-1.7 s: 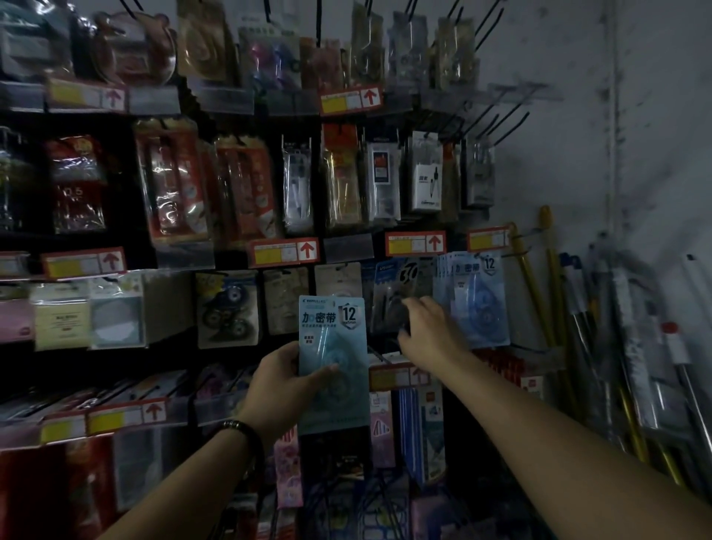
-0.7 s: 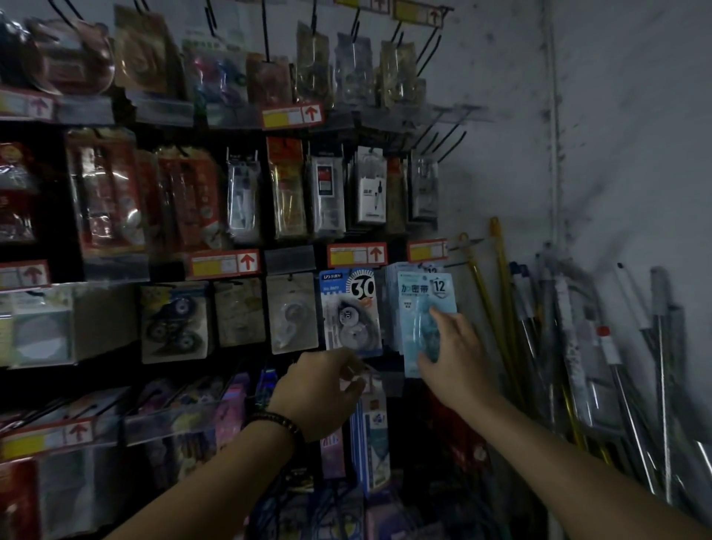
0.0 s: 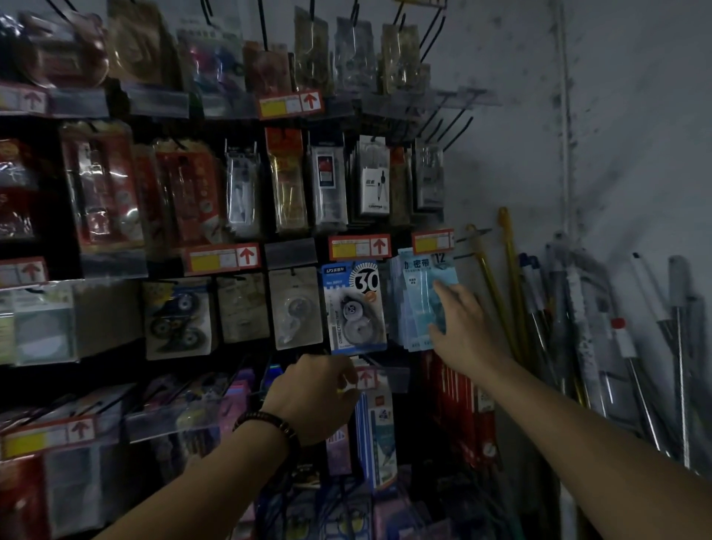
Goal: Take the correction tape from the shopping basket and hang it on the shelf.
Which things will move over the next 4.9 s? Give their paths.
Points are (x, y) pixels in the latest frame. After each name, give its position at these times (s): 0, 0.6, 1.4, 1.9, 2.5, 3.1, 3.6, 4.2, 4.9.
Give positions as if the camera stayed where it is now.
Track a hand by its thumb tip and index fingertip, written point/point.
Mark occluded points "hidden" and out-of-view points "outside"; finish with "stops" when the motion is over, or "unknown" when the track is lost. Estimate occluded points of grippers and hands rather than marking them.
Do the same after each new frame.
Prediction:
left hand: (359, 385)/(356, 374) (357, 397)/(355, 392) outside outside outside outside outside outside outside
right hand: (431, 323)/(440, 279) (430, 337)/(432, 297) outside outside outside outside outside outside outside

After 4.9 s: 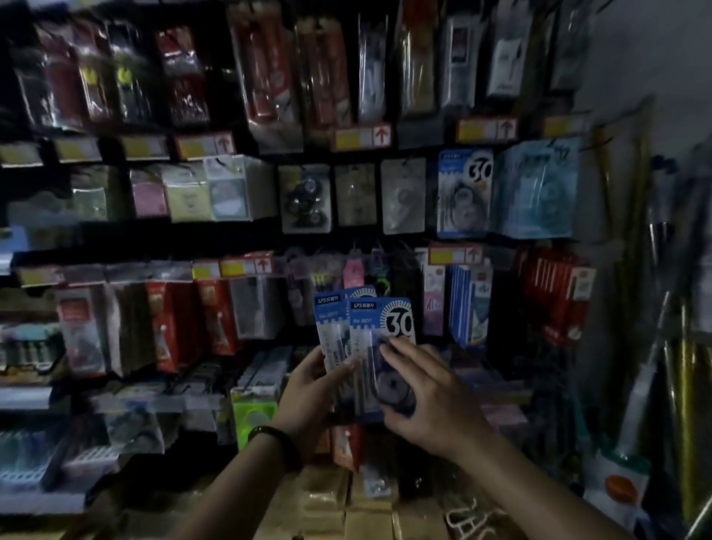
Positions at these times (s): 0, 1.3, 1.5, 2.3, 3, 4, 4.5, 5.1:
blue 30 correction tape pack: (384, 356) (474, 190) (471, 192) (481, 167) hidden hidden hidden hidden
blue 30 correction tape pack: (336, 340) (416, 236) (416, 235) (434, 218) (467, 200) (467, 182) stops
left hand: (354, 364)/(354, 348) (417, 229)/(415, 220) (418, 227)/(419, 219) (442, 213)/(440, 207) (423, 242)/(419, 245) (357, 446)/(354, 448) outside outside
right hand: (382, 407)/(384, 346) (470, 226)/(474, 182) (467, 220)/(469, 179) (444, 247)/(451, 196) (466, 223)/(479, 175) (398, 340)/(402, 332) outside outside

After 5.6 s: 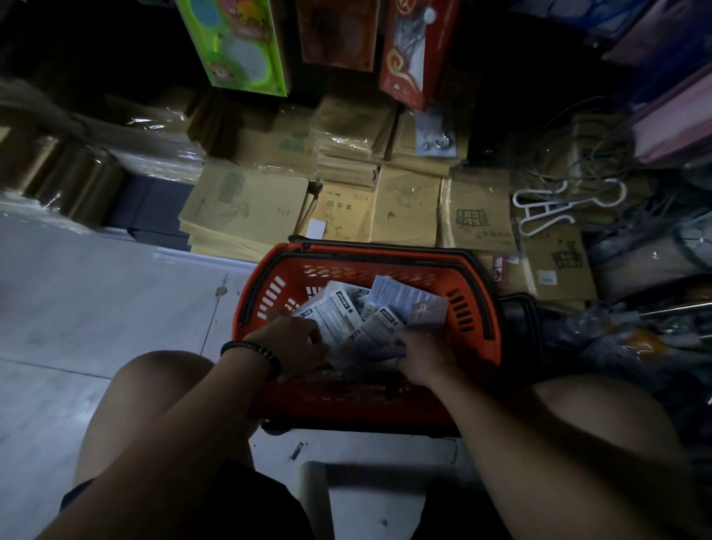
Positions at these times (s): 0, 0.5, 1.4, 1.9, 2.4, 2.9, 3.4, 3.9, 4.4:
purple correction tape pack: hidden (396, 310) (366, 308) hidden hidden hidden hidden hidden hidden
blue 30 correction tape pack: hidden (372, 344) (299, 268) hidden hidden hidden hidden hidden hidden
left hand: (326, 344)/(319, 339) (334, 318)/(334, 348) (369, 333)/(356, 281) unknown
right hand: (388, 362)/(399, 352) (396, 313)/(402, 295) (360, 365)/(372, 291) unknown

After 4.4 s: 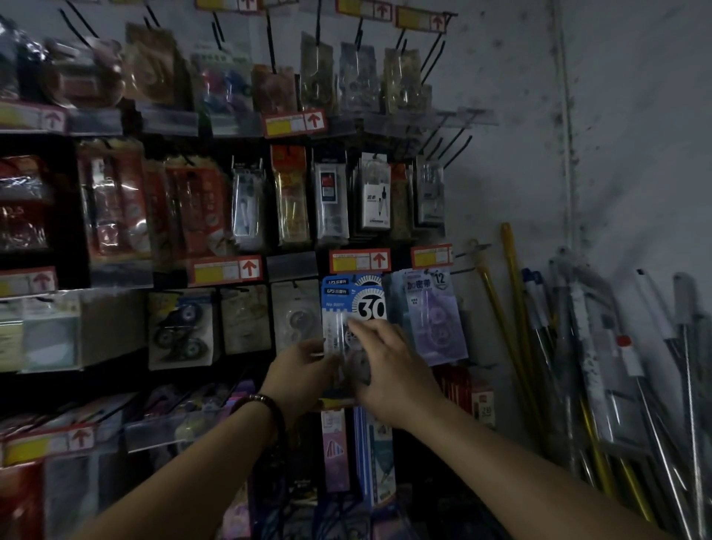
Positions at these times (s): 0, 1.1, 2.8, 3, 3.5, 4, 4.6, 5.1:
left hand: (339, 351)/(340, 349) (304, 397)/(300, 395) outside outside outside outside outside outside
right hand: (347, 374)/(350, 308) (350, 352)/(345, 307) outside outside outside outside outside outside

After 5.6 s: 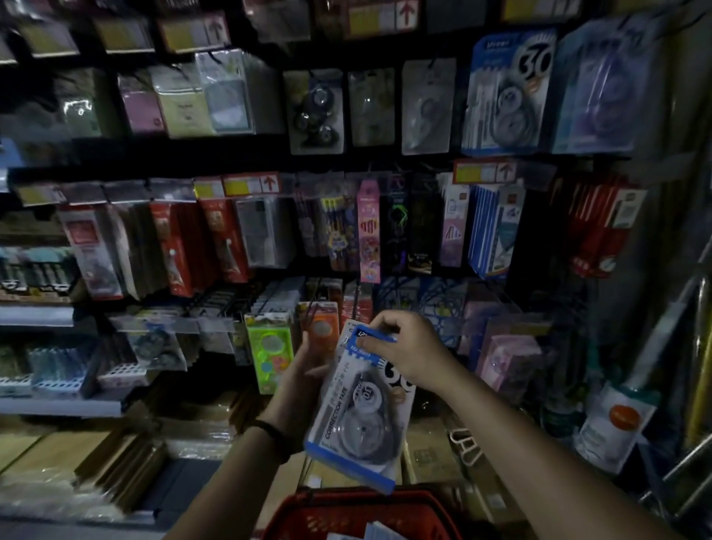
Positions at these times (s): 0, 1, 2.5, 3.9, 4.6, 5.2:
blue 30 correction tape pack: (363, 406) (450, 187) (508, 98) stops
grey correction tape pack: (325, 373) (403, 146) (513, 72) (649, 48) (631, 50) hidden
left hand: (324, 337)/(362, 367) (405, 186)/(407, 185) (476, 109)/(471, 107) (497, 162)/(489, 160) (444, 225)/(439, 225) (312, 484)/(309, 485)
right hand: (356, 339)/(368, 344) (432, 228)/(454, 158) (476, 158)/(492, 100) (597, 111)/(633, 51) (571, 153)/(581, 117) (384, 461)/(383, 455)

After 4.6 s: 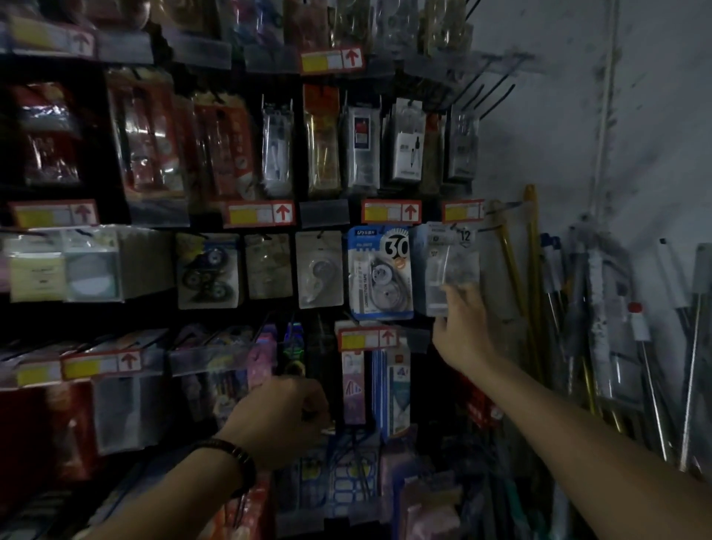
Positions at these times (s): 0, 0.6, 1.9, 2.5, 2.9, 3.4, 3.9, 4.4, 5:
blue 30 correction tape pack: hidden hidden hidden hidden hidden outside outside outside (335, 381)
blue 30 correction tape pack: hidden hidden outside outside outside outside outside outside (245, 399)
left hand: (326, 410)/(323, 407) outside outside outside outside outside outside outside (244, 427)/(247, 398)
right hand: (439, 321)/(440, 291) outside outside outside outside outside outside outside (326, 425)/(339, 348)

